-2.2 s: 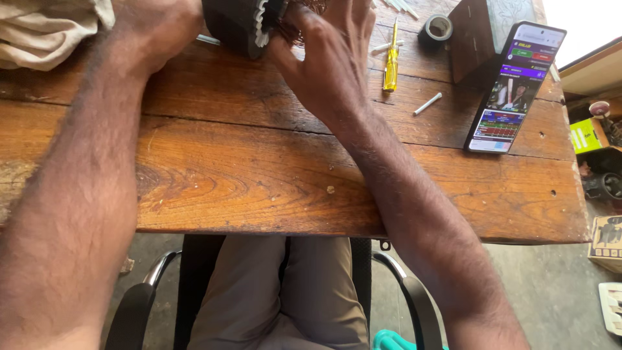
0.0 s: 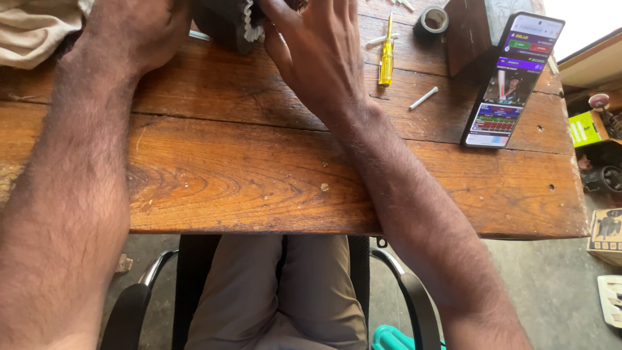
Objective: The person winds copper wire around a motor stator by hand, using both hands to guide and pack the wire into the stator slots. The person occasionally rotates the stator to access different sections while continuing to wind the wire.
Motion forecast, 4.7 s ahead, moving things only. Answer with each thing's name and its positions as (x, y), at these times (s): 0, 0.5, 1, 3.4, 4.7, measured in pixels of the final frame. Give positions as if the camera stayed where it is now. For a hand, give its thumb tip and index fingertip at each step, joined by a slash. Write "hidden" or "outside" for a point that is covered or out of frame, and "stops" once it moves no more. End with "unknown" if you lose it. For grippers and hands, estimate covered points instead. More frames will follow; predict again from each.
right hand: (274, 27)/outside (281, 11)/outside (263, 18)/outside (287, 32)/(283, 6) (280, 32)/(283, 7)

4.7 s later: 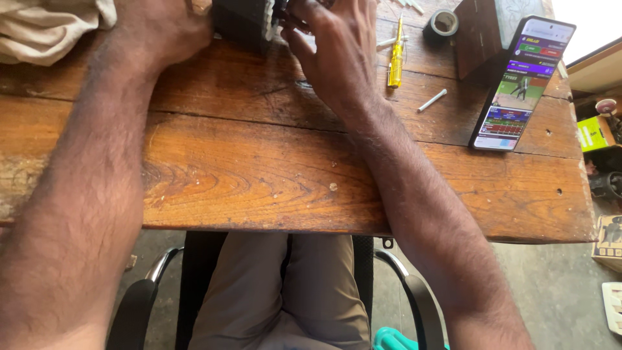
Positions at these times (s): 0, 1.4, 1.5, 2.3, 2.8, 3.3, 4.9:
left hand: (194, 22)/(193, 8) (183, 12)/(185, 7) (187, 18)/(186, 7) (181, 12)/(191, 6) (182, 1)/(194, 17) outside/(192, 9) outside/(203, 15)
right hand: (289, 32)/(292, 8) (286, 30)/(288, 10) (285, 28)/(288, 8) (282, 31)/(283, 9) (279, 21)/outside (277, 31)/outside (287, 27)/outside

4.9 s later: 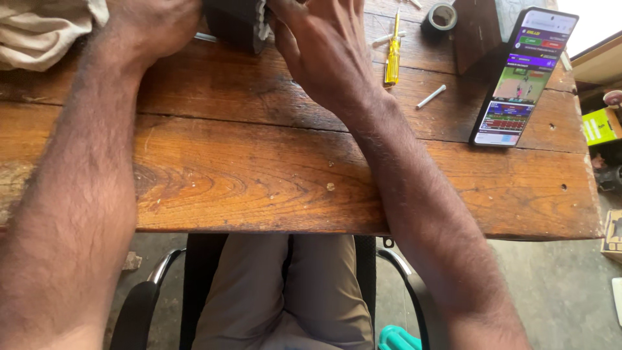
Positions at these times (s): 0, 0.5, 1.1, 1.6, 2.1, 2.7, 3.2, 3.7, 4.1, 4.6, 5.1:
left hand: outside/(200, 16) outside/(202, 24) outside/(196, 33) outside/(195, 34) outside/(196, 31) outside/(193, 17) (205, 2)/(185, 30) (181, 15)/(191, 25) (179, 27)/(185, 29) (168, 33)/(176, 34) (172, 34)/(175, 34)

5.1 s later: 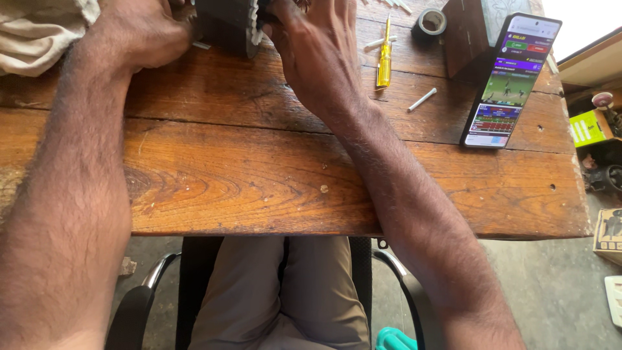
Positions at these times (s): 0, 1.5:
left hand: (166, 39)/(170, 39) (180, 23)/(177, 17)

